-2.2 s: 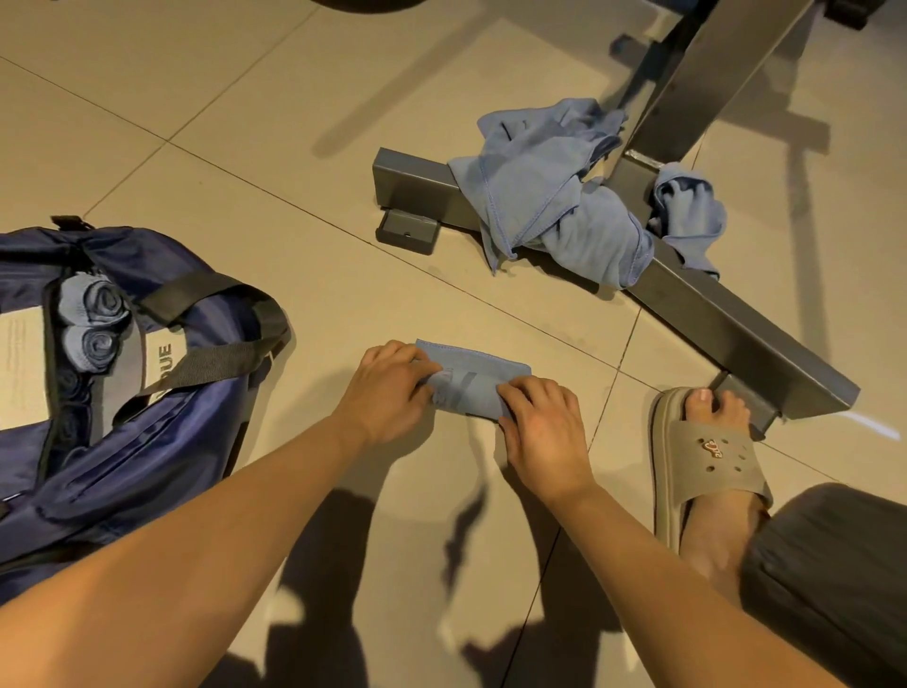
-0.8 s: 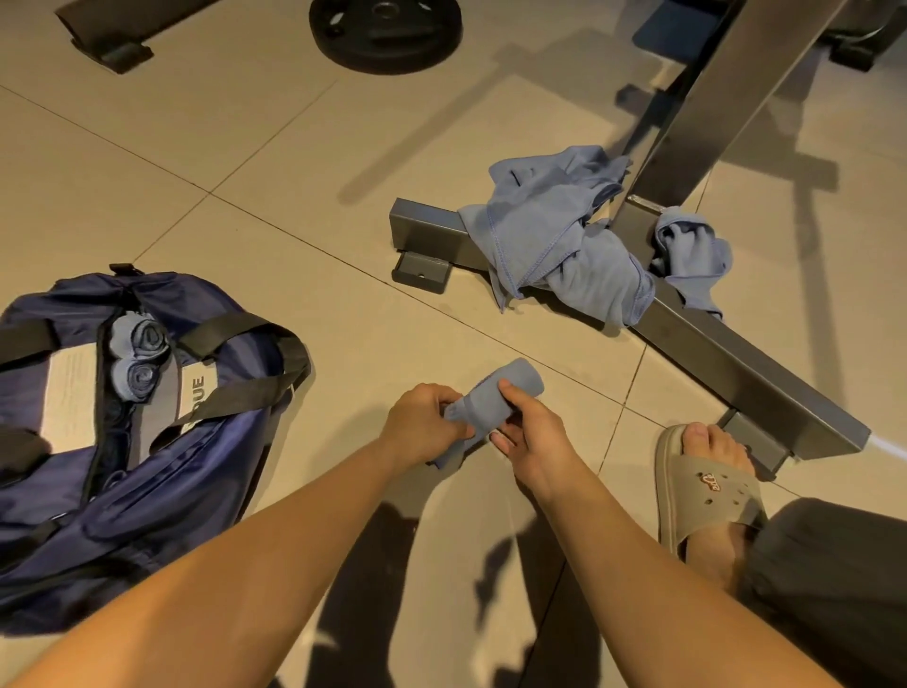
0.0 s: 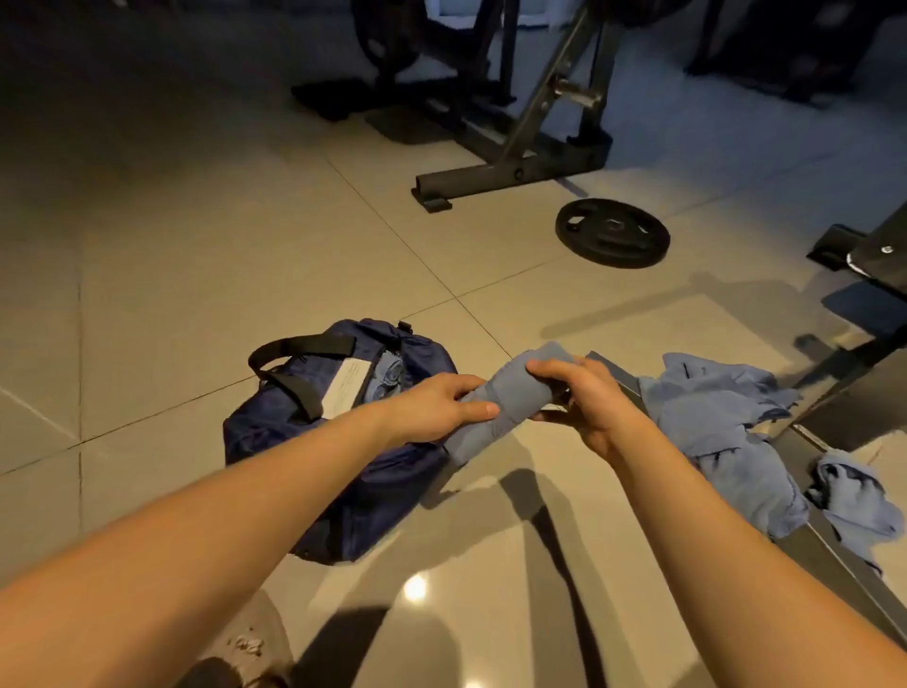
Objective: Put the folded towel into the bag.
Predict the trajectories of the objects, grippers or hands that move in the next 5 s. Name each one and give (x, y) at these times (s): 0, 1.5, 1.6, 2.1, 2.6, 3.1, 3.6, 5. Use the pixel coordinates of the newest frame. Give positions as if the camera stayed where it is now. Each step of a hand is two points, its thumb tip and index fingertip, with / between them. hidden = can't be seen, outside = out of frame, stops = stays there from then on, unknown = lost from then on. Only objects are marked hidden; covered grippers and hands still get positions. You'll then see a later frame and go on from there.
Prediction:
blue microfiber towel: (507, 399) (354, 360) (355, 360) (356, 362) (357, 361) (389, 375) (419, 383) (435, 372)
navy duffel bag: (340, 433) (363, 458) (363, 458) (365, 460) (358, 454) (349, 443) (358, 447) (367, 443)
left hand: (496, 405)/(497, 403) (334, 358)/(336, 355) (335, 359)/(337, 355) (335, 360)/(339, 357) (335, 360)/(340, 356) (374, 359)/(376, 357) (416, 369)/(418, 358) (425, 372)/(424, 346)
right hand: (530, 364)/(529, 364) (395, 422)/(384, 410) (397, 419)/(389, 412) (386, 420)/(407, 418) (394, 402)/(402, 408) (453, 377)/(459, 393) (469, 378)/(470, 386) (454, 379)/(460, 387)

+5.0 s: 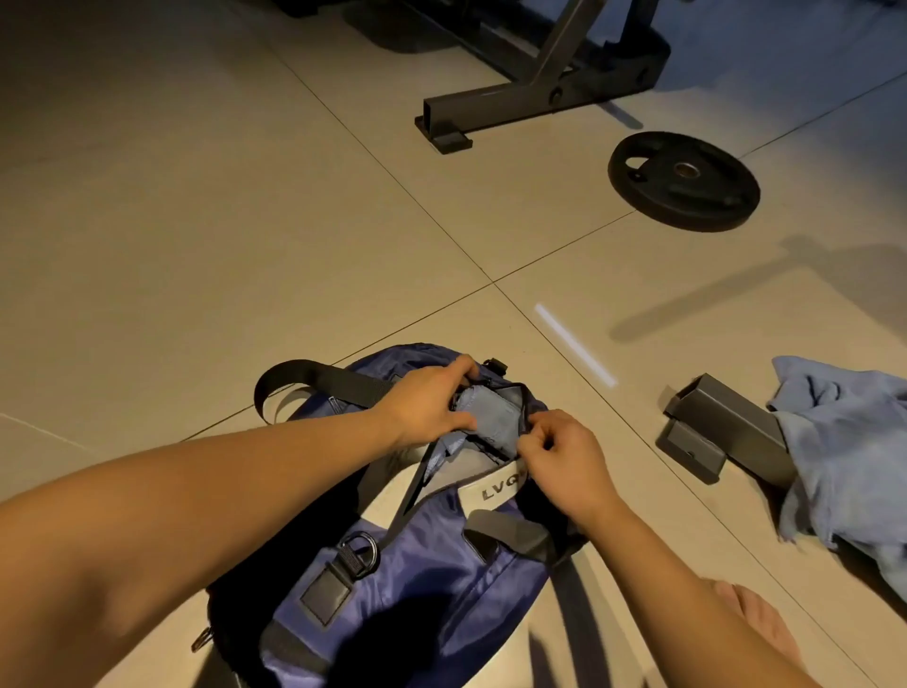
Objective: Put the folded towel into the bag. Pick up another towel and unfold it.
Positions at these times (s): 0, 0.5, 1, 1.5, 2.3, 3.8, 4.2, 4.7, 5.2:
blue microfiber towel: (489, 417) (467, 409) (474, 413) (465, 420) (488, 426) (474, 431) stops
navy duffel bag: (397, 525) (395, 526) (399, 526) (394, 529) (393, 532) (391, 539) (376, 500) (385, 522) (385, 522)
blue microfiber towel: (846, 465) (846, 465) (846, 465) (846, 465) (846, 465) (846, 465) (859, 454) outside outside
left hand: (477, 424)/(471, 379) (470, 427)/(464, 394) (469, 426)/(463, 392) (466, 426)/(463, 390) (474, 432)/(479, 412) (597, 528)/(591, 438) (568, 519)/(579, 442) (698, 486)/(650, 441) unknown
right hand: (528, 442)/(540, 456) (468, 420)/(478, 382) (487, 409)/(487, 396) (483, 425)/(474, 409) (501, 454)/(518, 424) (741, 528)/(752, 506) (815, 483)/(864, 472) outside unknown

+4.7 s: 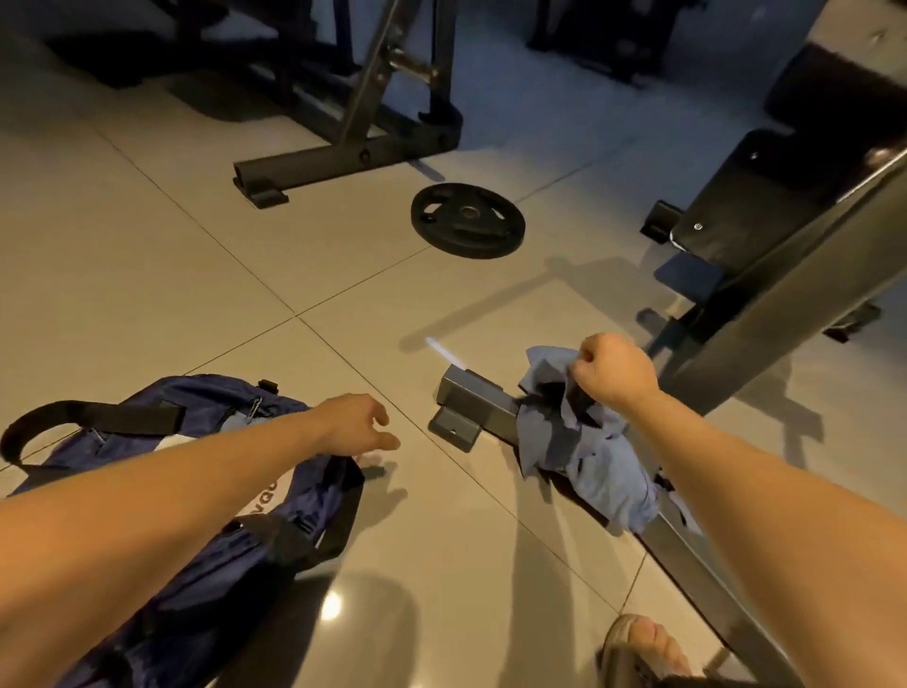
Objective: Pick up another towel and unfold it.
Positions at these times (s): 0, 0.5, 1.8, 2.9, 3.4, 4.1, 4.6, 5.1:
blue microfiber towel: (570, 418) (507, 312) (397, 472) (400, 450) (384, 475) (332, 412) (414, 518) (375, 436)
left hand: (400, 442)/(383, 419) (536, 232)/(551, 168) (366, 216)/(382, 246) (354, 309)/(374, 272) (325, 292)/(321, 299) (156, 255)/(157, 265) (354, 386)/(363, 391) (242, 341)/(242, 347)
right hand: (583, 363)/(593, 376) (595, 127)/(616, 156) (420, 278)/(425, 317) (399, 325)/(398, 349) (396, 362)/(408, 386) (427, 387)/(441, 401) (372, 374)/(384, 386) (489, 396)/(500, 403)

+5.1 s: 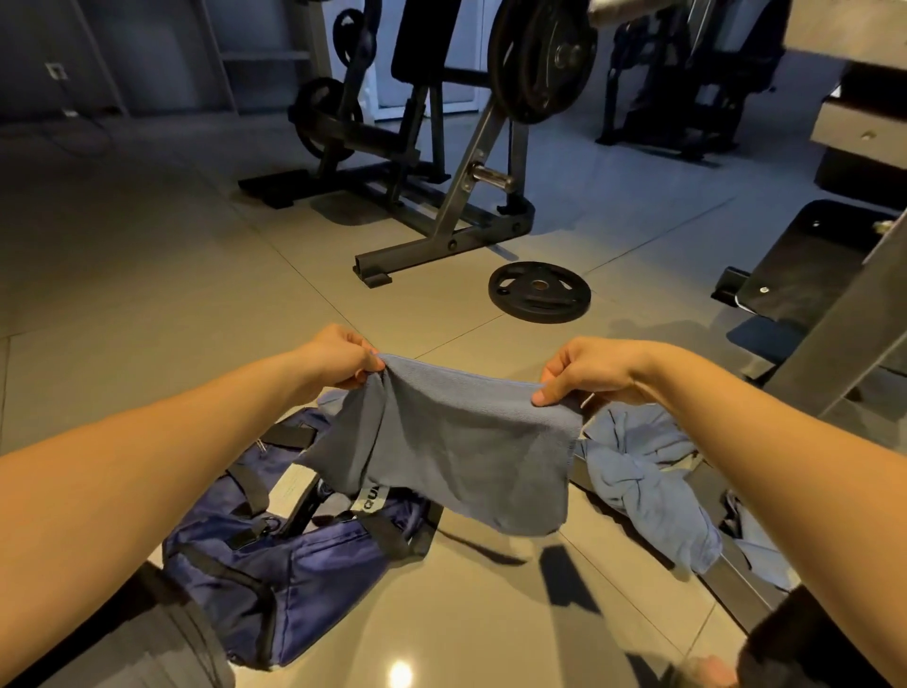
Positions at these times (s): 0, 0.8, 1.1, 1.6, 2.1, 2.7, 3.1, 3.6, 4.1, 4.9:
blue microfiber towel: (456, 443) (470, 445) (475, 473) (439, 444) (471, 467) (466, 428) (521, 391) (542, 358) (542, 365) (597, 359)
left hand: (377, 366)/(377, 369) (452, 331)/(452, 329) (453, 336)/(459, 333) (457, 333)/(463, 331) (462, 328)/(461, 310) (454, 404)/(458, 407) (447, 398)/(441, 387) (471, 398)/(470, 389) (496, 373)/(502, 366) (554, 407)/(535, 408)
right hand: (535, 402)/(543, 408) (502, 328)/(481, 330) (484, 337)/(475, 346) (461, 338)/(467, 346) (465, 334)/(469, 336) (522, 299)/(513, 307) (580, 243)/(571, 248) (598, 212)/(588, 217) (594, 203)/(600, 206) (647, 204)/(665, 200)

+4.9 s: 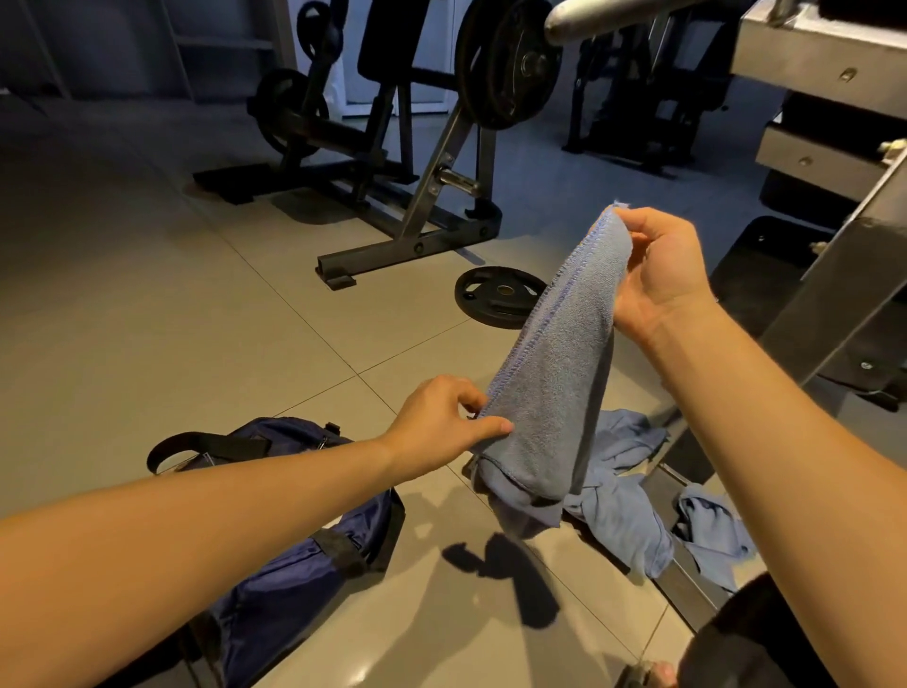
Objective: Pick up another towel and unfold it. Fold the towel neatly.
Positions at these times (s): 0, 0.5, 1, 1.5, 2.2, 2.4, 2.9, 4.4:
blue microfiber towel: (553, 376) (532, 382) (473, 378) (423, 409) (435, 457) (432, 520) outside (462, 662)
left hand: (511, 423)/(492, 424) (451, 403)/(442, 404) (358, 329)/(345, 330) (317, 339)/(320, 338) (314, 378)/(323, 385) (283, 436)/(295, 448) (347, 557)/(349, 570) (375, 685)/outside
right hand: (600, 223)/(617, 221) (647, 251)/(645, 237) (611, 283)/(606, 287) (575, 322)/(567, 329) (601, 396)/(598, 402) (618, 472)/(609, 481) (606, 585)/(607, 599) outside

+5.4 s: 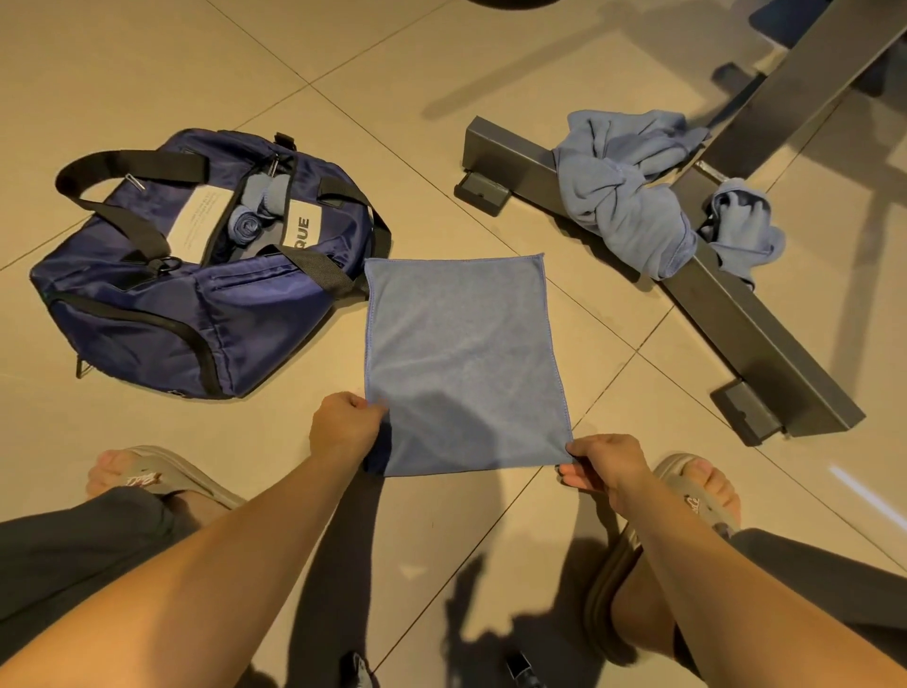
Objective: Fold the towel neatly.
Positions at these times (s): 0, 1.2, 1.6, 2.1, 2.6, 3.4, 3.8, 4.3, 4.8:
blue microfiber towel: (465, 365) (473, 424) (473, 427) (468, 394) (466, 392) (466, 384) (465, 382) (466, 389) (464, 397)
left hand: (381, 404)/(371, 417) (370, 545)/(365, 547) (357, 480)/(361, 478) (358, 388)/(356, 396) (368, 368)/(374, 370) (369, 344)/(371, 349) (384, 362)/(364, 347) (383, 432)/(369, 420) (398, 413)/(373, 387)
right hand: (567, 453)/(567, 456) (603, 513)/(596, 512) (624, 460)/(613, 460) (569, 354)/(566, 355) (540, 354)/(541, 343) (546, 329)/(551, 332) (557, 352)/(560, 358) (571, 407)/(569, 408) (555, 404)/(570, 421)

